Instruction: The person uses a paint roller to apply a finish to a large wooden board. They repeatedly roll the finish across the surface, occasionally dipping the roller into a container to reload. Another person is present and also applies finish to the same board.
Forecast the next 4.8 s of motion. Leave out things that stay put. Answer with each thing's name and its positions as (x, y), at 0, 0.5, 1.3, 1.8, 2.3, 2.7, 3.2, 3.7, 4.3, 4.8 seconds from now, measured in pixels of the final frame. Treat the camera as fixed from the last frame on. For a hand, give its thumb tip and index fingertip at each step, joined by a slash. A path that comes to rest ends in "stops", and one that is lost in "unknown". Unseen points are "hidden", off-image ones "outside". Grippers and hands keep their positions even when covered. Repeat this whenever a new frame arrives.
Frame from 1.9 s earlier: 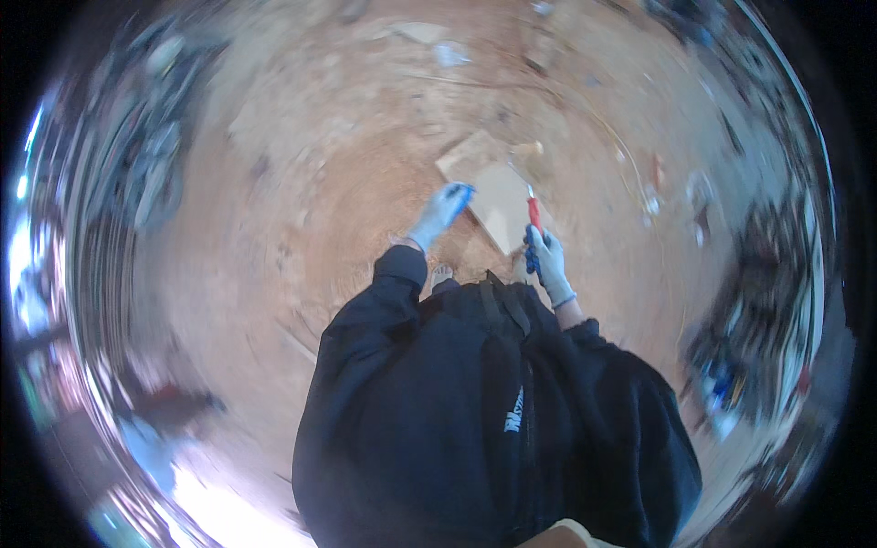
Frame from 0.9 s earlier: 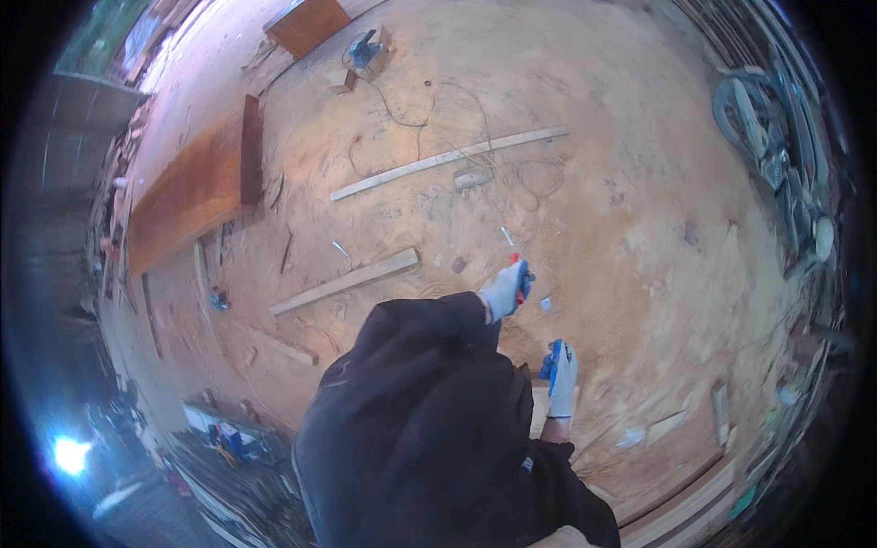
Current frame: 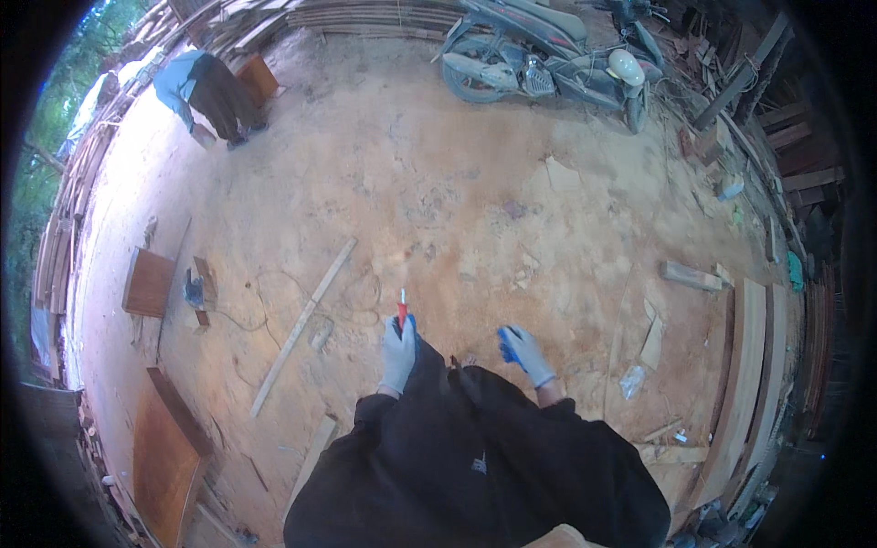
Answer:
small paint roller with red handle: (403, 296) (440, 171) (434, 53) (416, 19) (311, 18) (284, 22) (223, 84) (173, 118) (120, 183) (100, 225)
left hand: (407, 319)/(405, 324) (431, 235)/(424, 242) (438, 124)/(430, 132) (430, 94)/(419, 99) (356, 76)/(349, 80) (320, 67)/(311, 74) (253, 122)/(252, 130) (225, 202)/(229, 202) (186, 245)/(186, 242) (145, 280)/(149, 282)
right hand: (504, 332)/(501, 338) (524, 265)/(522, 272) (482, 137)/(484, 145) (436, 100)/(438, 110) (353, 78)/(356, 84) (308, 77)/(312, 80) (265, 112)/(265, 113) (213, 127)/(214, 125) (149, 195)/(151, 195) (128, 225)/(131, 224)

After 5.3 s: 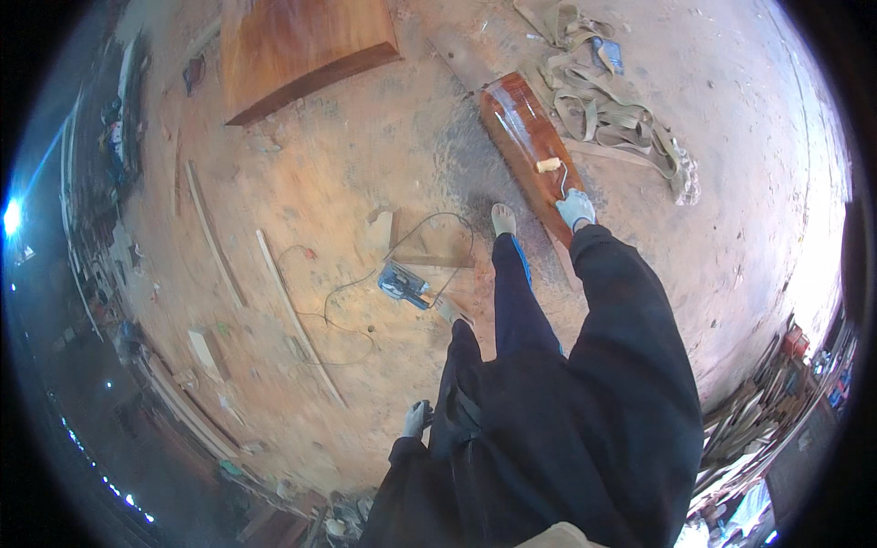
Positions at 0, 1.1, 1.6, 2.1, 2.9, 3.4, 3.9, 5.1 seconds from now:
small paint roller with red handle: (562, 181) (496, 323) hidden hidden hidden hidden hidden hidden
left hand: (427, 400)/(430, 400) (439, 456)/(442, 453) (426, 442)/(428, 439) (331, 417)/(337, 415) (271, 410)/(277, 405) (243, 403)/(249, 401) (228, 419)/(229, 416) (230, 453)/(231, 453)
right hand: (558, 204)/(568, 198) (404, 398)/(407, 388) (400, 339)/(400, 335) (281, 357)/(285, 356) (201, 324)/(203, 325) (199, 377)/(201, 374) (194, 386)/(192, 382) (191, 425)/(192, 425)

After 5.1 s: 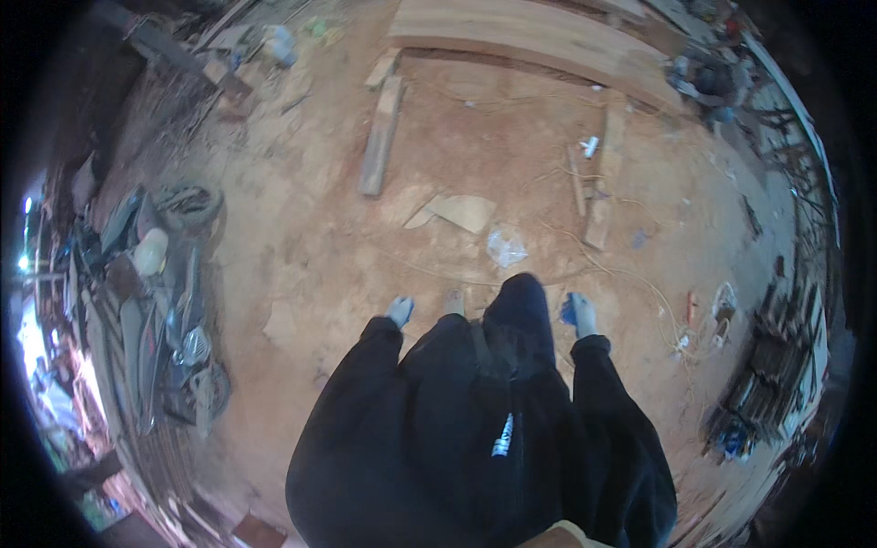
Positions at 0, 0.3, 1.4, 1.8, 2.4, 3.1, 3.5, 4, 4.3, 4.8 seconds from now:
left hand: (413, 302)/(412, 306) (438, 214)/(440, 216) (331, 42)/(335, 45) (336, 60)/(338, 67) outside outside outside outside outside outside
right hand: (572, 296)/(568, 298) (564, 254)/(567, 258) (429, 16)/(432, 20) (391, 1)/(397, 4) outside outside outside outside outside outside

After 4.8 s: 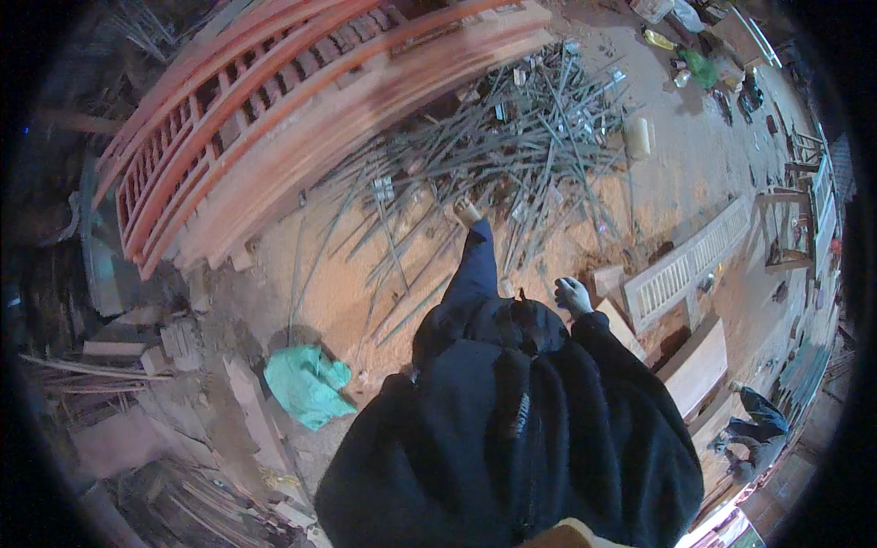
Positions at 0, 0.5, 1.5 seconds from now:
left hand: (422, 348)/(422, 348) (396, 37)/(384, 34) outside
right hand: (562, 282)/(558, 287) (576, 63)/(572, 69) outside

